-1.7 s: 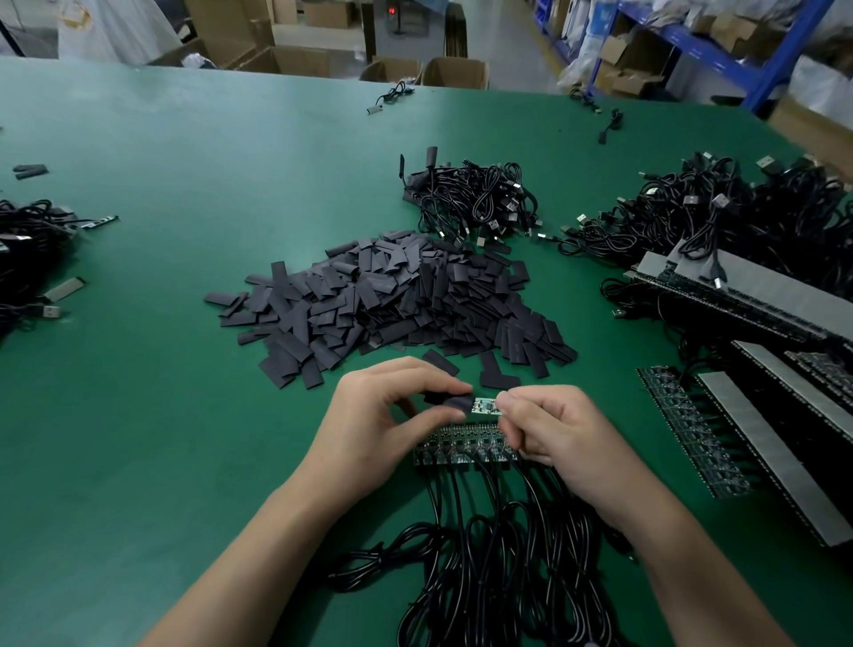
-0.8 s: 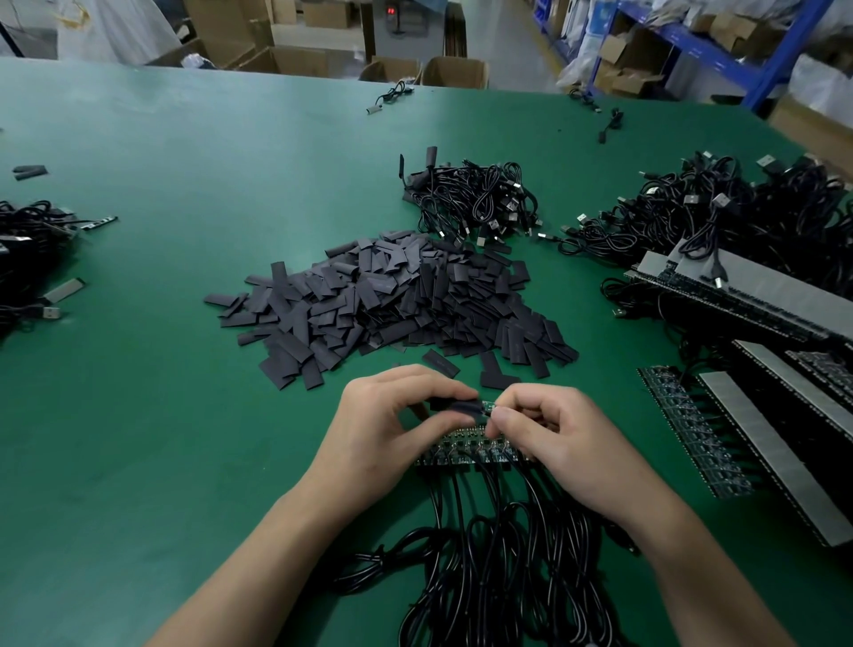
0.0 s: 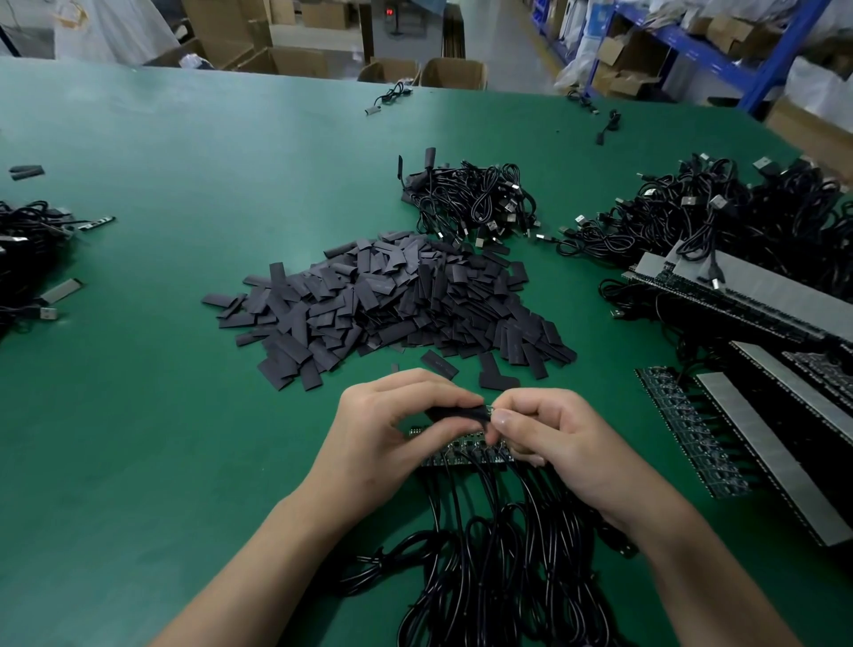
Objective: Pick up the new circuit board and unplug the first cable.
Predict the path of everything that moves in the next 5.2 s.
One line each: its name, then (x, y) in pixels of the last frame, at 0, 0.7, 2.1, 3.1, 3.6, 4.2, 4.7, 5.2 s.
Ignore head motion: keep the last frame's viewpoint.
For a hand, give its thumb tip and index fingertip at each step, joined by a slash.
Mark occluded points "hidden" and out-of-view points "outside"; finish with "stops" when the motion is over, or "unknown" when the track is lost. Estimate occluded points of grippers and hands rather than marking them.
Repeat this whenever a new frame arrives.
flat black protective sleeve: (460, 414) (465, 385) (469, 380) stops
left hand: (471, 420)/(471, 396) (446, 387)/(441, 359) (444, 380)/(448, 354) (457, 385)/(452, 348) (447, 377)/(449, 345) (450, 378)/(453, 354) (462, 384)/(457, 351) (459, 379)/(453, 351)
right hand: (494, 411)/(486, 443) (496, 397)/(479, 426) (481, 390)/(465, 416) (481, 397)/(471, 419) (484, 397)/(478, 423) (475, 399)/(465, 422) stops

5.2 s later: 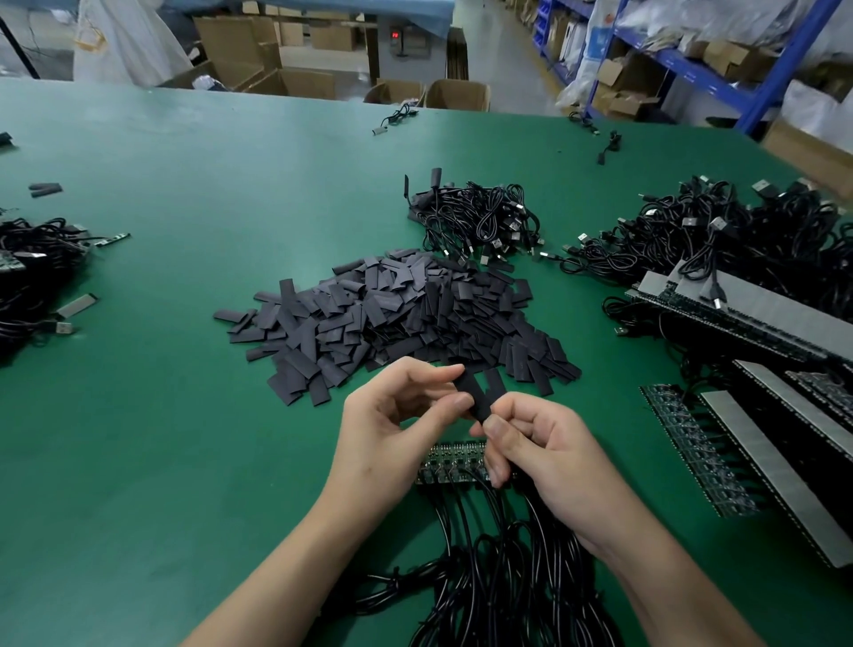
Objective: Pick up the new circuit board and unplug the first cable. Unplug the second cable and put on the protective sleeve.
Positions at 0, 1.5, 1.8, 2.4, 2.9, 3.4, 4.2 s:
green circuit board panel with black cables: (460, 464) (474, 447) (487, 442) (489, 452) (495, 463) (506, 475) (506, 475)
black USB cable with small circuit board: (489, 420) (484, 205) stops
black USB cable with small circuit board: hidden (424, 454) (452, 444) (454, 455) (440, 441) (589, 400) (540, 400)
flat black protective sleeve: hidden (446, 381) (446, 381) (446, 381) (446, 381) (446, 381) (467, 421)
left hand: (467, 397)/(461, 369) (455, 462)/(449, 422) (458, 449)/(461, 420) (460, 451)/(464, 436) (448, 431)/(445, 411) (433, 394)/(450, 377) (464, 406)/(475, 417)
right hand: (481, 416)/(479, 441) (476, 278)/(471, 281) (471, 442)/(473, 434) (461, 449)/(466, 446) (459, 438)/(455, 424) (593, 394)/(568, 425) (503, 396)/(498, 424)

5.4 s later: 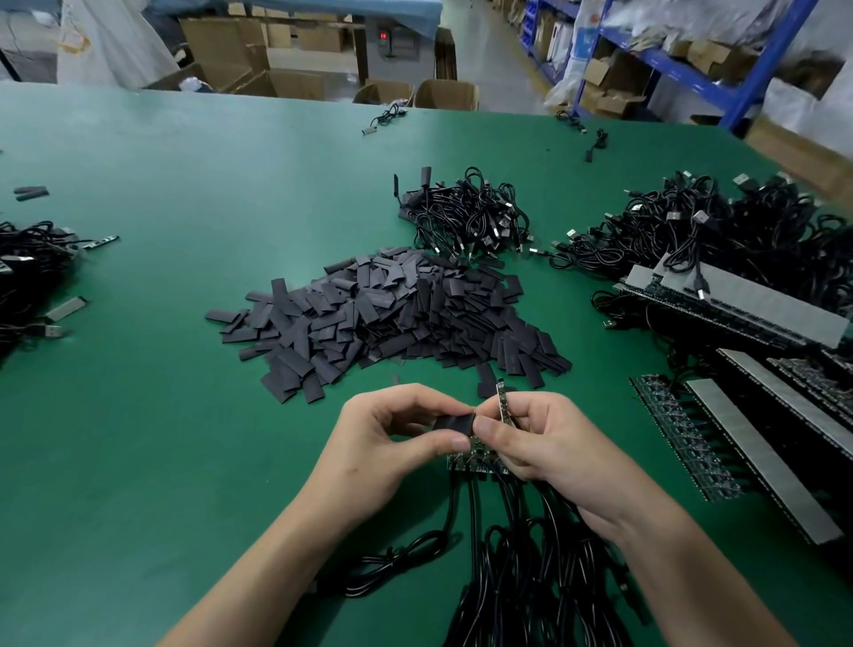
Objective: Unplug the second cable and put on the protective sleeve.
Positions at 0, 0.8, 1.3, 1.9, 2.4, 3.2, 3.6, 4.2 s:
black USB cable with small circuit board: (505, 410) (509, 407) (507, 411) (508, 413) (490, 425) (489, 453) stops
flat black protective sleeve: (454, 426) (455, 427) (457, 436) (455, 433) (446, 418) (458, 443) stops
left hand: (472, 437)/(472, 410) (469, 436)/(470, 413) (475, 445)/(472, 424) (471, 438)/(470, 427) (453, 426)/(456, 408) (471, 454)/(471, 432) stops
right hand: (473, 428)/(467, 428) (474, 425)/(466, 428) (480, 437)/(477, 442) (477, 434)/(472, 437) (488, 428)/(491, 477) (482, 448)/(515, 490) (497, 446)/(482, 452) (495, 447)/(486, 425)

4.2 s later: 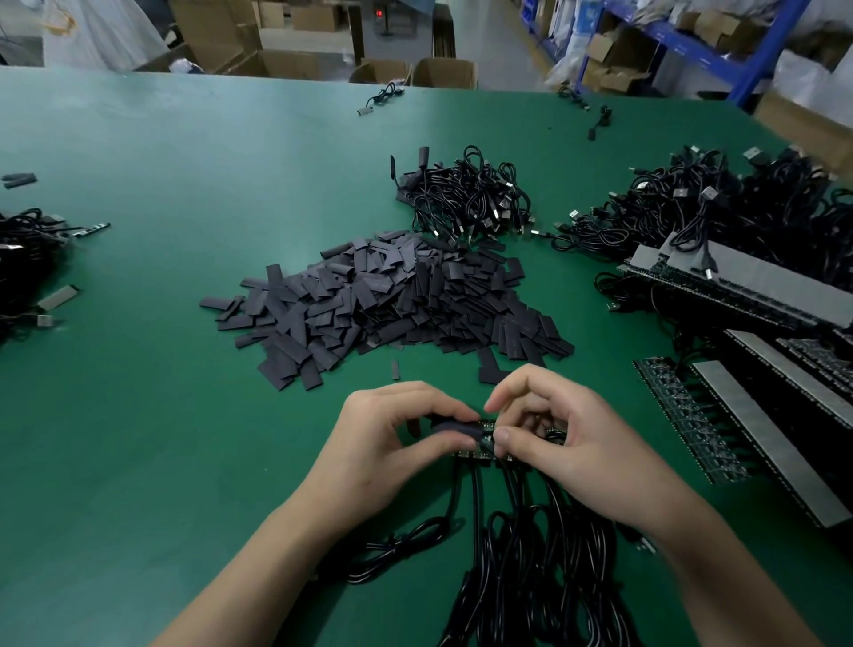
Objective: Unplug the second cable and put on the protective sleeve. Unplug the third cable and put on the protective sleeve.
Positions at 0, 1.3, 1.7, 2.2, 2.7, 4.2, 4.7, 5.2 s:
green circuit board panel with black cables: (485, 451) (485, 451) (485, 451) (485, 451) (485, 451) (485, 451) (485, 451) (490, 420)
black USB cable with small circuit board: (490, 435) (492, 417) (491, 418) (489, 411) (494, 410) (543, 302) (483, 168) (483, 168)
flat black protective sleeve: (458, 430) (459, 417) (461, 417) (464, 388) (471, 388) (463, 242) hidden hidden
left hand: (471, 438)/(471, 417) (470, 419)/(469, 398) (476, 422)/(474, 396) (449, 395)/(441, 366) (446, 389)/(450, 362) (436, 389)/(426, 354) (486, 474)/(471, 410) (457, 430)/(464, 403)
right hand: (496, 432)/(487, 410) (488, 430)/(494, 405) (488, 421)/(489, 401) (488, 403)/(483, 414) (489, 399)/(486, 412) (539, 314)/(532, 340) (482, 111)/(505, 110) (466, 430)/(477, 431)

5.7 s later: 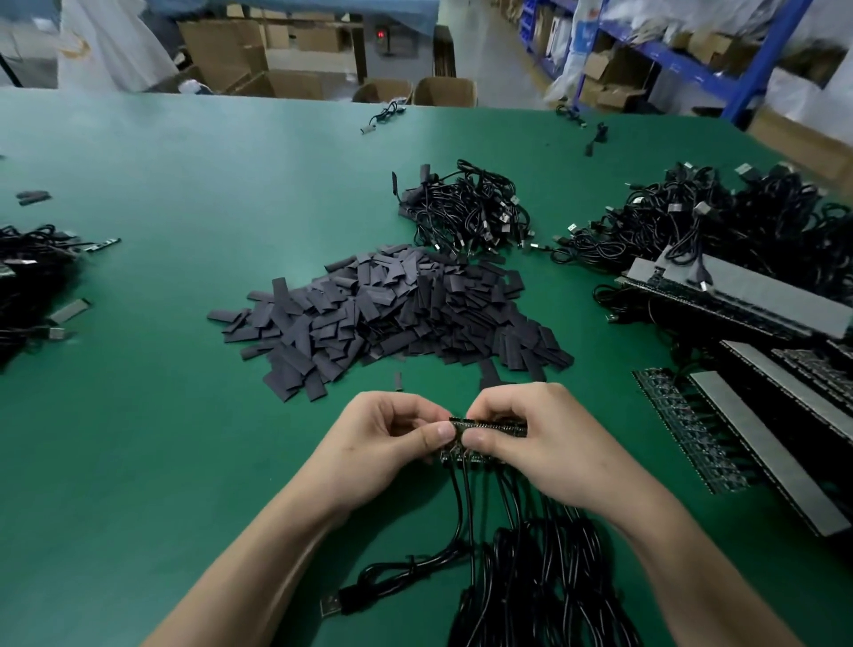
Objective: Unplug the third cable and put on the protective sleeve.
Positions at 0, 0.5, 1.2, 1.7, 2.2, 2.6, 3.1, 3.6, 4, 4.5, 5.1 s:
green circuit board panel with black cables: (485, 439) (485, 441) (503, 443) (482, 453) stops
black USB cable with small circuit board: (418, 566) (420, 566) (411, 553) (441, 515) (628, 461) (494, 387) (467, 399) (484, 403) (484, 406) (482, 419) (478, 424)
flat black protective sleeve: hidden hidden hidden hidden hidden (310, 368) (450, 420) (461, 425) (464, 428) (437, 411) (440, 422)
left hand: (458, 430)/(458, 436) (457, 432)/(458, 438) (452, 417)/(456, 416) (418, 366)/(426, 395) (340, 371)/(321, 340) (326, 361)/(329, 354) (451, 413)/(457, 408) (463, 435)/(475, 407) (471, 443)/(467, 418) (449, 424)/(436, 405) (459, 435)/(446, 413)
right hand: (461, 436)/(470, 440) (464, 439)/(472, 446) (471, 441)/(469, 433) (478, 410)/(468, 427) (577, 364)/(579, 395) (495, 389)/(506, 413) (468, 401)/(471, 425) (482, 415)/(480, 420) (475, 415)/(481, 427) (484, 423)/(507, 449) (486, 428)/(502, 456)

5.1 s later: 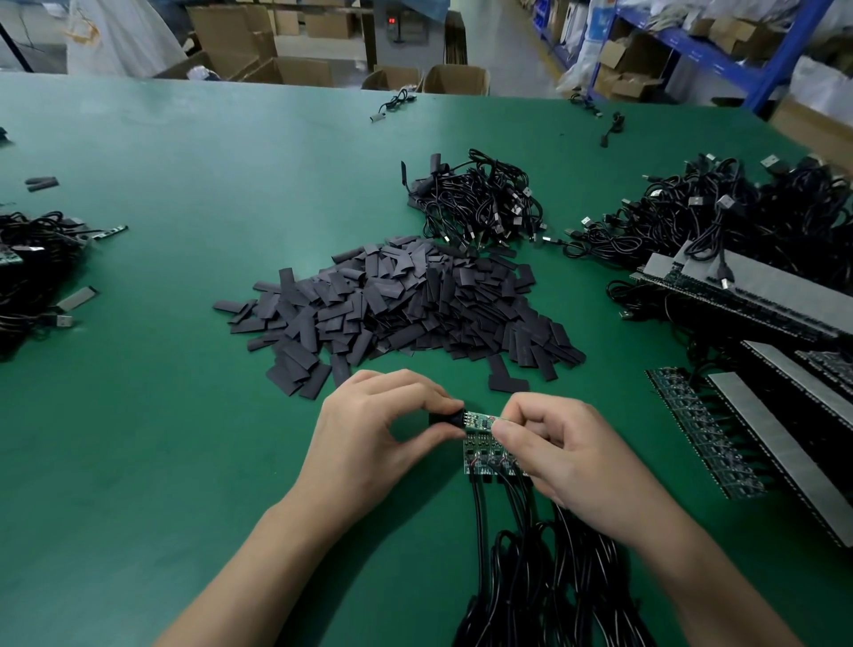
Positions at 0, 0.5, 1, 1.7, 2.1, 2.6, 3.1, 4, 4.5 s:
flat black protective sleeve: (448, 419) (450, 429) (457, 427) (463, 430) (464, 428) (474, 395) (475, 392) (481, 392) (436, 367)
left hand: (468, 432)/(454, 410) (467, 436)/(459, 417) (477, 431)/(472, 414) (474, 428)/(473, 412) (474, 430)/(477, 409) (454, 403)/(451, 368) (446, 386)/(452, 371) (456, 392)/(461, 363) (418, 364)/(414, 353)
right hand: (496, 427)/(511, 455) (489, 418)/(513, 457) (483, 433)/(490, 454) (492, 434)/(490, 453) (496, 435)/(498, 445) (496, 417)/(498, 439) (489, 414)/(484, 435) (492, 416)/(488, 436) (506, 444)/(507, 442)

